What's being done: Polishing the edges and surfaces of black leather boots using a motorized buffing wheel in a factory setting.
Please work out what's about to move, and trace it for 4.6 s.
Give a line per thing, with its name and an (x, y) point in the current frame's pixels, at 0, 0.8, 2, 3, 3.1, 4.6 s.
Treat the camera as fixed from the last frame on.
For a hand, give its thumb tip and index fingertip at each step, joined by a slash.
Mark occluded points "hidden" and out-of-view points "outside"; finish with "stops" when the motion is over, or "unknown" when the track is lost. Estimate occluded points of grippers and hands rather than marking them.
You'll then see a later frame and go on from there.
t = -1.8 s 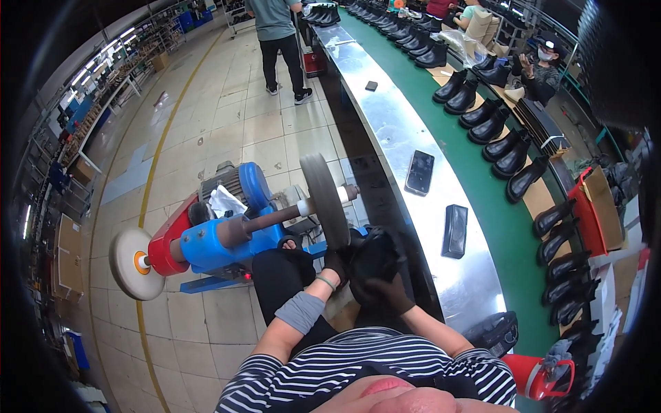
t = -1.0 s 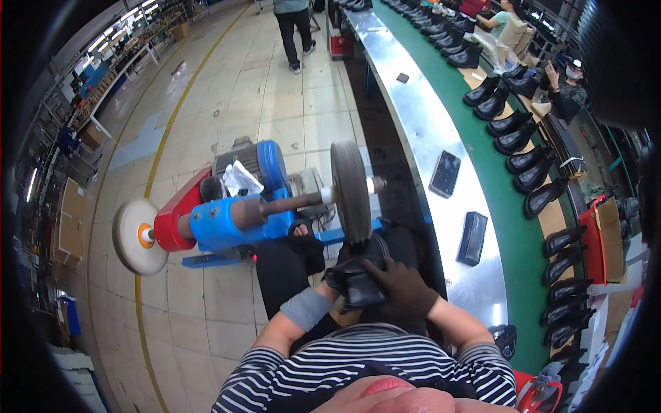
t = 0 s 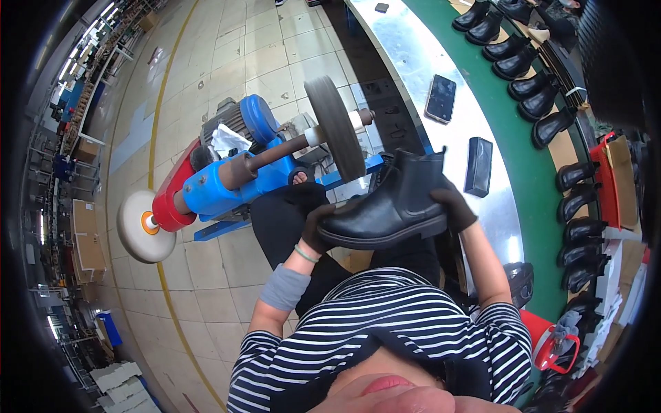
black leather ankle boot: (390, 206) (356, 199) (381, 205) (380, 192) (381, 192) (459, 163)
left hand: (338, 222)/(341, 211) (337, 187)/(341, 179) (360, 184)/(365, 183) (346, 167)/(360, 162) (344, 166)/(358, 161) (389, 183)/(410, 154)
right hand: (435, 195)/(426, 172) (376, 166)/(366, 169) (399, 147)/(381, 151) (401, 211)/(402, 184) (400, 207)/(398, 182) (431, 207)/(455, 175)

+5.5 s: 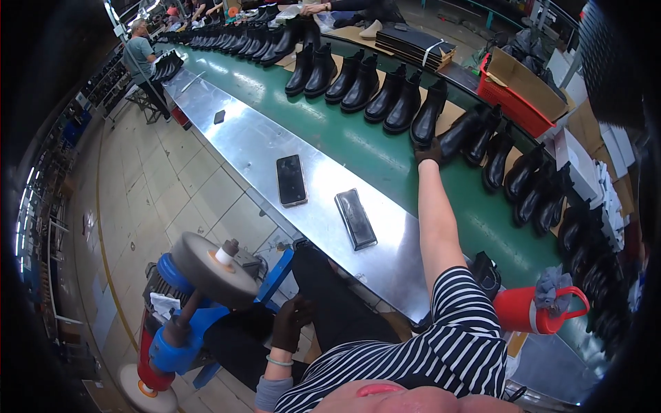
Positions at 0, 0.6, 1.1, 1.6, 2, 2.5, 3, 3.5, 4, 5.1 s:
black leather ankle boot: (428, 116) (478, 99) (382, 129) (282, 311) (286, 308) (281, 307) (286, 296) (287, 300) (289, 295) (284, 331)
left hand: (291, 303)/(303, 298) (299, 291)/(309, 286) (277, 294)/(286, 288) (260, 302)/(258, 298) (273, 294)/(272, 289) (258, 287)/(261, 279) (252, 278)/(258, 264) (255, 287)/(260, 275) (264, 279)/(270, 269) (290, 277)/(302, 275)
right hand: (428, 136)/(428, 133) (459, 117)/(462, 115) (409, 145)/(405, 130) (253, 267)/(249, 274) (260, 243)/(248, 260) (253, 239)/(242, 254) (275, 237)/(260, 238) (250, 241)/(240, 257) (256, 238)/(249, 250) (322, 354)/(309, 298)

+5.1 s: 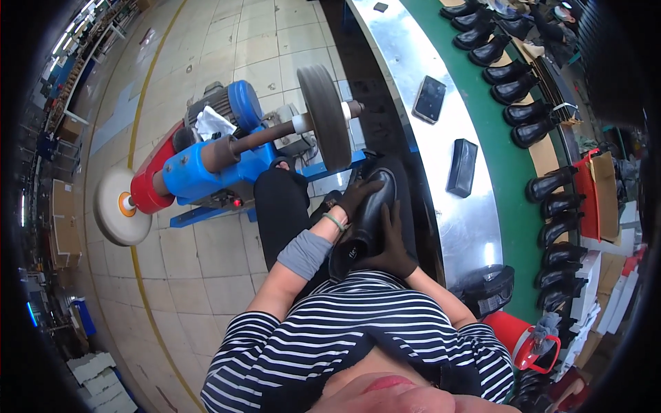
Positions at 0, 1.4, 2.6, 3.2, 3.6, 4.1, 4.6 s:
black leather ankle boot: (366, 222) (344, 205) (357, 196) (348, 187) (339, 186) (344, 195) (344, 193)
left hand: (374, 177)/(379, 183) (307, 167)/(327, 162) (351, 181)/(367, 187) (326, 160)/(340, 159) (321, 170)/(343, 166) (319, 173)/(327, 171) (320, 174)/(326, 170)
right hand: (360, 266)/(390, 207) (368, 232)/(338, 189) (376, 184)/(374, 168) (351, 159)/(347, 152) (358, 145)/(364, 129) (356, 148)/(357, 139) (353, 135)/(345, 137)

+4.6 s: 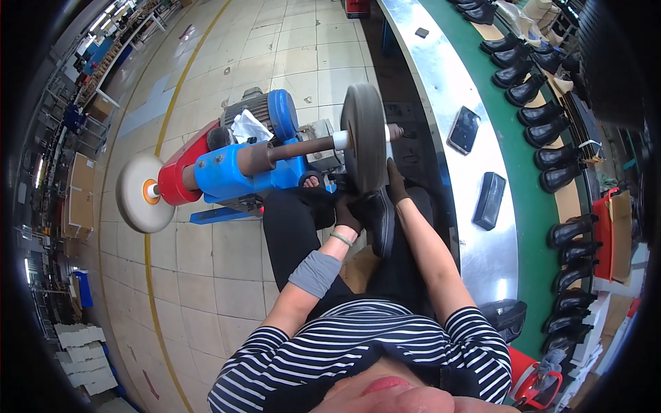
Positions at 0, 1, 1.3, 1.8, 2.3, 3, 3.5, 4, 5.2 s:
black leather ankle boot: (376, 217) (402, 224) (392, 222) (379, 211) (392, 202) (390, 213) (435, 228) (597, 197) (583, 227)
black polishing wax block: (489, 200) (489, 200) (489, 200) (489, 200) (489, 200) (489, 200) (489, 200) (489, 200) (479, 180)
left hand: (356, 194)/(363, 191) (378, 203)/(385, 201) (378, 182)/(391, 179) (381, 193)/(383, 187) (382, 185)/(379, 175) (372, 199)/(384, 195) (382, 183)/(401, 179) (416, 218)/(431, 207) (420, 226)/(416, 204)
right hand: (393, 159)/(385, 160) (411, 202)/(427, 170) (383, 208)/(404, 175) (382, 244)/(382, 214) (407, 215)/(405, 193) (408, 238)/(415, 216) (434, 242)/(470, 226) (559, 201)/(563, 190) (466, 180)/(478, 171)

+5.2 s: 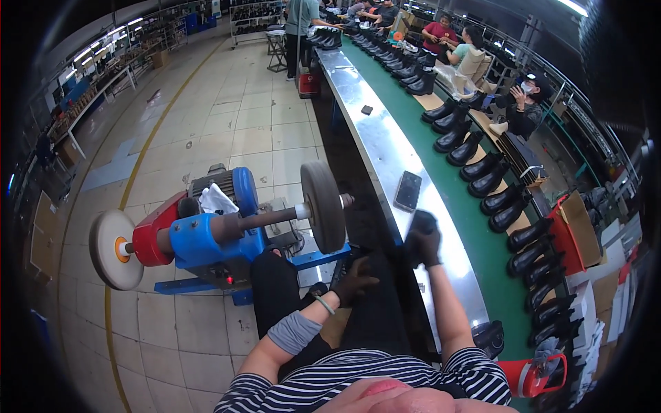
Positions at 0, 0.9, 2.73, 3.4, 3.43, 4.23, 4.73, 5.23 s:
black leather ankle boot: (510, 214) (510, 214) (526, 215) (363, 274) (356, 273) (347, 257) (350, 272) (335, 270)
black polishing wax block: (421, 229) (344, 253) (434, 230) stops
left hand: (376, 279)/(370, 263) (342, 274)/(343, 260) (361, 279)/(363, 272) (342, 254)/(353, 253) (333, 251)/(346, 250) (324, 242)/(334, 239) (328, 252)/(338, 247) (312, 246)/(325, 243)
right hand: (411, 233)/(420, 224) (328, 260)/(351, 247) (518, 223)/(512, 226) (378, 231)/(369, 233) (363, 233)/(353, 237) (365, 220)/(346, 221) (349, 228)/(330, 239) (335, 222)/(321, 221)

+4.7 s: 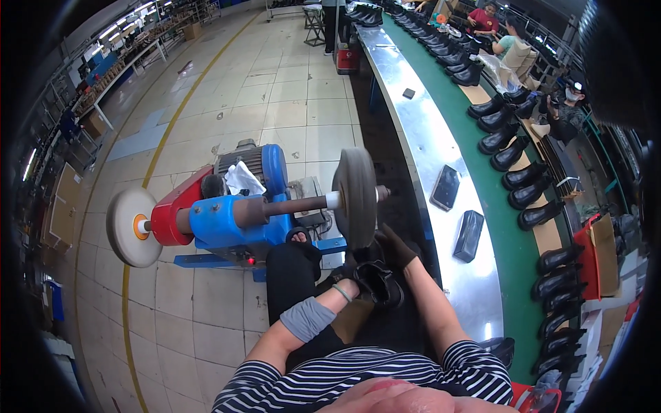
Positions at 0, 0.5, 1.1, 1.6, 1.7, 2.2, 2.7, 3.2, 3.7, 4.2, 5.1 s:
black leather ankle boot: (378, 274) (364, 268) (397, 269) (398, 268) (386, 275) (361, 272) (407, 261) (362, 305) (367, 282) (362, 261) (374, 279)
left hand: (358, 246)/(369, 242) (342, 236)/(355, 234) (356, 239)/(373, 237) (351, 239)/(374, 237) (351, 242)/(369, 241) (348, 236)/(361, 235) (355, 263)/(365, 256) (352, 285)/(362, 287) (354, 255)/(356, 257) (344, 235)/(365, 242) (345, 266)/(353, 264)
right hand: (384, 225)/(362, 232) (369, 217)/(355, 213) (398, 285)/(398, 270) (396, 304)/(402, 277) (389, 315)/(395, 273) (381, 293)/(365, 258) (434, 271)/(428, 247) (386, 277)/(373, 266) (368, 277)/(364, 263) (368, 247)/(367, 241) (368, 240)/(363, 227)

